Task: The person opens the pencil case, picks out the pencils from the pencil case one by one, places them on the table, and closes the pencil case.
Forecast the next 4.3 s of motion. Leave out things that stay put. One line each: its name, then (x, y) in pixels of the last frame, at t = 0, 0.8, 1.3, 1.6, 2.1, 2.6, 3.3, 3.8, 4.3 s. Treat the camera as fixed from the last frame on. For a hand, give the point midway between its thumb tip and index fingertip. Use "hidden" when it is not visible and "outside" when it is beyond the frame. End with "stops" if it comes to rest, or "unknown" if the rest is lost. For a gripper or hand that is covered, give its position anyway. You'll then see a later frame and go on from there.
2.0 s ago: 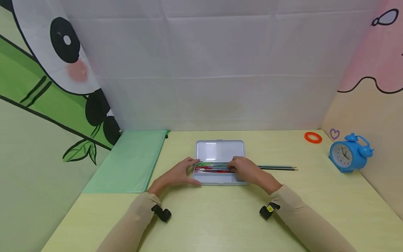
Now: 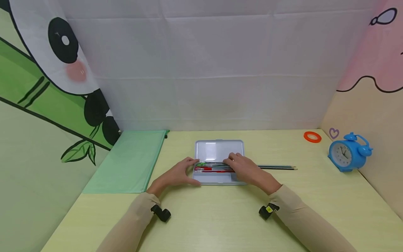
dark striped pencil: (222, 164) (230, 162) (242, 159) (251, 157) (260, 156) (269, 160) (275, 167) stops
right hand: (223, 166) (229, 164) (240, 162) (250, 159) (257, 158) (265, 161) (271, 169) stops

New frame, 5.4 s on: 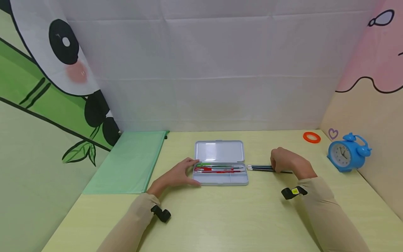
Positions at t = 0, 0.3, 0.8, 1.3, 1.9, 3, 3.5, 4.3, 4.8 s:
right hand: (269, 169) (268, 168) (267, 169) (267, 168) (267, 168) (232, 167) (230, 168) stops

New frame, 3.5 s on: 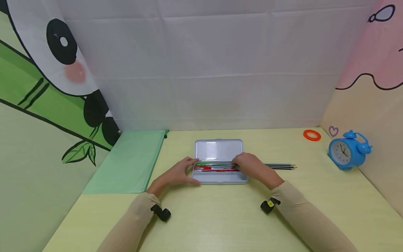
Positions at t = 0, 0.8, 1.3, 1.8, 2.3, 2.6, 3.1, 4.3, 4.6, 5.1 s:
green striped pencil: (219, 165) (219, 165) (219, 165) (219, 165) (219, 165) (219, 165) (221, 163) (248, 154) (254, 154) (262, 156)
right hand: (229, 167) (228, 166) (228, 166) (227, 165) (225, 166) (226, 165) (229, 162) (252, 156) (258, 159) (265, 160)

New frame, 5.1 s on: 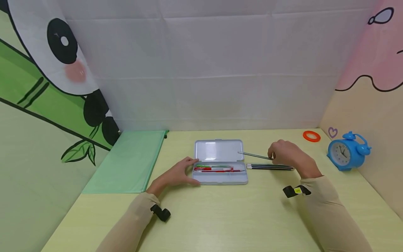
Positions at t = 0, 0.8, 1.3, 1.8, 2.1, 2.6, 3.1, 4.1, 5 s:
green striped pencil: (262, 157) (270, 164) (272, 168) stops
right hand: (265, 161) (274, 166) (275, 170) (276, 170) (276, 169) (272, 168) (272, 168) (273, 167) (259, 161)

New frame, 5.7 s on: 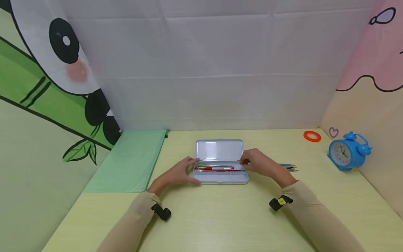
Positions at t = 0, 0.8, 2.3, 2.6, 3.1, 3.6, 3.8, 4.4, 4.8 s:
red striped pencil: (220, 170) (220, 170) (220, 170) (220, 170) (220, 167) (221, 165) (222, 165) (233, 160) (243, 160)
right hand: (235, 166) (227, 169) (227, 169) (228, 169) (227, 168) (227, 167) (227, 167) (238, 164) (247, 163)

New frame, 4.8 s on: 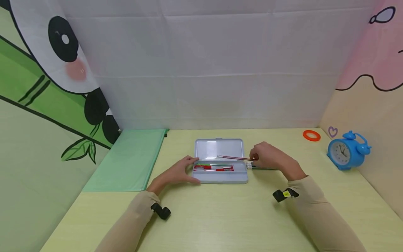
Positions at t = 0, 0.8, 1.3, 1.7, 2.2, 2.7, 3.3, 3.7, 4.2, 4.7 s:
red striped pencil: (242, 159) (262, 156) (270, 161) (271, 162) (274, 166) (274, 168) (274, 169) (273, 171) stops
right hand: (246, 162) (265, 160) (271, 164) (273, 165) (275, 167) (275, 169) (275, 170) (272, 171) stops

